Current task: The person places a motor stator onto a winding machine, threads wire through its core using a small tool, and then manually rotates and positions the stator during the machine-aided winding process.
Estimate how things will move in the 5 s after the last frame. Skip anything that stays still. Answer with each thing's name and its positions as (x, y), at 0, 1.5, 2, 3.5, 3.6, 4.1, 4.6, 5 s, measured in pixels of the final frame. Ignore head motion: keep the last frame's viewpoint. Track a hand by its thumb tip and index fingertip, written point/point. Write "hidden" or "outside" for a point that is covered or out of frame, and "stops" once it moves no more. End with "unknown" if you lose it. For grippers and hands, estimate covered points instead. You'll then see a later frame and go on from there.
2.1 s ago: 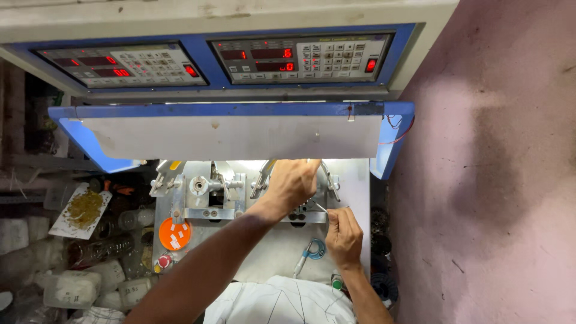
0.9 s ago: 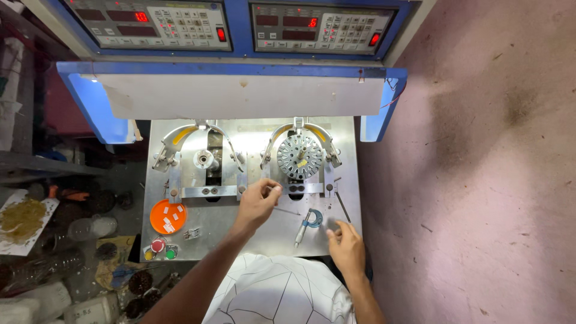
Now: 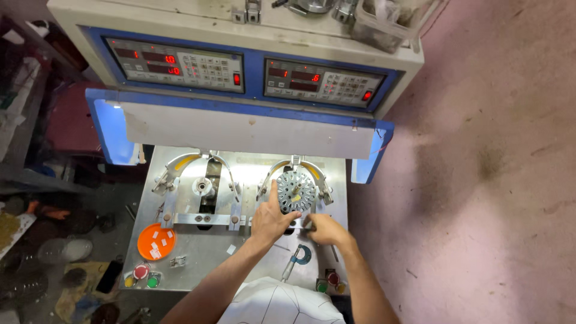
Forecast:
round slotted motor stator with shaft: (295, 191) (295, 192) (295, 192) (295, 192) (295, 192) (295, 192) (298, 190) (307, 192)
small silver hex key: (300, 229) (300, 229) (300, 229) (315, 216) (316, 216) (319, 205) (303, 244) (289, 245)
left hand: (301, 212)/(270, 177) (286, 197)/(280, 194) (268, 216)/(270, 217) (300, 213)/(299, 207) (299, 211)/(298, 205) (299, 209)/(297, 203) (301, 196)/(292, 192) (309, 180)/(301, 183)
right hand: (307, 233)/(303, 223) (287, 200)/(291, 193) (286, 242)/(290, 229) (317, 230)/(313, 231) (318, 227)/(314, 229) (323, 215)/(323, 214) (316, 250)/(319, 248) (304, 235)/(310, 225)

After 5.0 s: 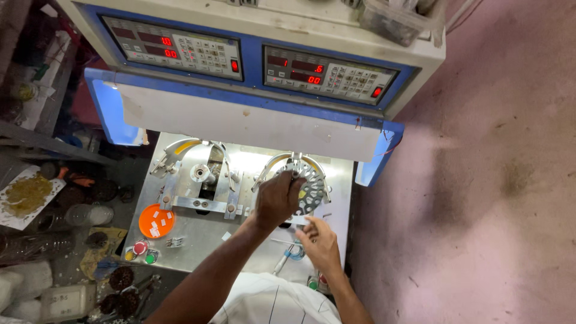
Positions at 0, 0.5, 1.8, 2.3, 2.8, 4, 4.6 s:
round slotted motor stator with shaft: (301, 190) (260, 238) (192, 166) (202, 164) (207, 168) (204, 229) (234, 236)
left hand: (304, 179)/(296, 180) (252, 232)/(253, 232) (187, 181)/(187, 168) (185, 171)/(184, 172) (204, 170)/(193, 175) (190, 213)/(197, 212) (244, 234)/(241, 225)
right hand: (296, 232)/(305, 223) (281, 192)/(295, 173) (189, 186)/(212, 151) (182, 179)/(210, 142) (187, 180)/(212, 143) (194, 248)/(202, 207) (285, 250)/(288, 246)

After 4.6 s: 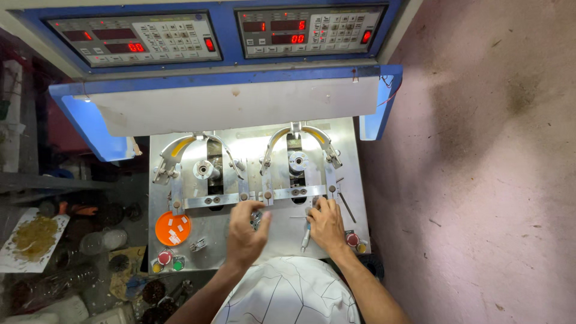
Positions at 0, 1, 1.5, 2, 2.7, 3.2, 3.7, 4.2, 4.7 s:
round slotted motor stator with shaft: (256, 221) (246, 229) stops
small silver hex key: (300, 217) (311, 190) (309, 186) (308, 188) hidden hidden hidden hidden (245, 168)
flanged steel stator holder: (298, 161) (298, 161) (298, 161) (298, 161) (298, 161) (307, 148) (285, 214) (245, 227) (199, 226)
flanged steel stator holder: (203, 168) (203, 168) (203, 168) (203, 168) (203, 168) (204, 168) (185, 171) stops
left hand: (266, 217)/(260, 209) (307, 171)/(303, 171) (306, 171)/(306, 173) (307, 173)/(306, 174) (227, 181)/(212, 182) (209, 171)/(211, 162) (210, 188)/(208, 179) (244, 244)/(236, 212) (194, 200)/(217, 212)
right hand: (309, 219)/(311, 214) (317, 191)/(309, 201) (312, 193)/(308, 204) (313, 190)/(309, 199) (324, 170)/(327, 176) (315, 144)/(315, 140) (293, 211)/(291, 205) (269, 216)/(263, 211) (239, 182)/(235, 180)

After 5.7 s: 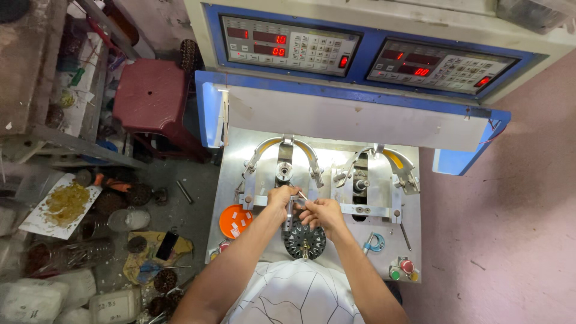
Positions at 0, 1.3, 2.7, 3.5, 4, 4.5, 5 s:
flanged steel stator holder: (292, 203) (292, 202) (374, 225) (376, 171) (379, 186) (380, 188) (374, 187)
left hand: (296, 187)/(299, 190) (295, 187)/(297, 188) (283, 137)/(294, 158) (294, 159)/(292, 159) (354, 202)/(351, 196) (311, 242)/(294, 246) (305, 248)/(301, 259)
right hand: (308, 201)/(305, 209) (305, 196)/(308, 199) (380, 223)/(373, 221) (373, 168)/(372, 166) (373, 177)/(370, 178) (373, 180)/(372, 183) (350, 209)/(364, 200)

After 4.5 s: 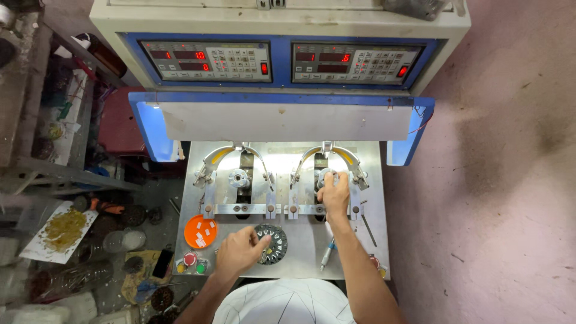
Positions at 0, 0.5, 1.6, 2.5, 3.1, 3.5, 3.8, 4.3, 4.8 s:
round slotted motor stator with shaft: (269, 245) (266, 243) (332, 188) (317, 273) (327, 265) (332, 213) (330, 199) (328, 189) (330, 184)
left hand: (268, 239)/(253, 246) (270, 247)/(267, 259) (337, 201)/(335, 215) (314, 288)/(321, 283) (325, 288)/(329, 270) (327, 198)/(322, 185) (329, 184)/(327, 173) (326, 175)/(322, 168) (326, 168)/(320, 164)
right hand: (328, 173)/(329, 176) (308, 204)/(323, 193) (336, 192)/(338, 186) (303, 253)/(283, 240) (317, 246)/(302, 225) (337, 213)/(335, 203) (334, 200)/(334, 194) (332, 191)/(334, 186) (335, 185)/(336, 180)

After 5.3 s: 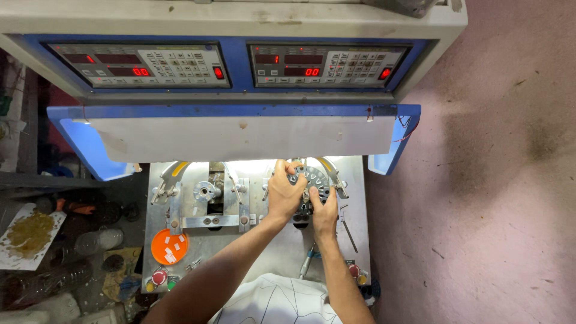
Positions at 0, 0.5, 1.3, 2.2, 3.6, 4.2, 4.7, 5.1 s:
left hand: (301, 174)/(290, 172) (300, 175)/(293, 158) (310, 214)/(297, 187) (311, 214)/(308, 206) (307, 213)/(304, 207) (299, 223)/(286, 203) (325, 221)/(299, 176) (326, 219)/(299, 175)
right hand: (314, 187)/(319, 180) (313, 190)/(319, 186) (322, 197)/(321, 194) (324, 241)/(327, 235) (315, 244)/(318, 239) (312, 241)/(313, 232) (324, 238)/(321, 241) (304, 223)/(296, 227)

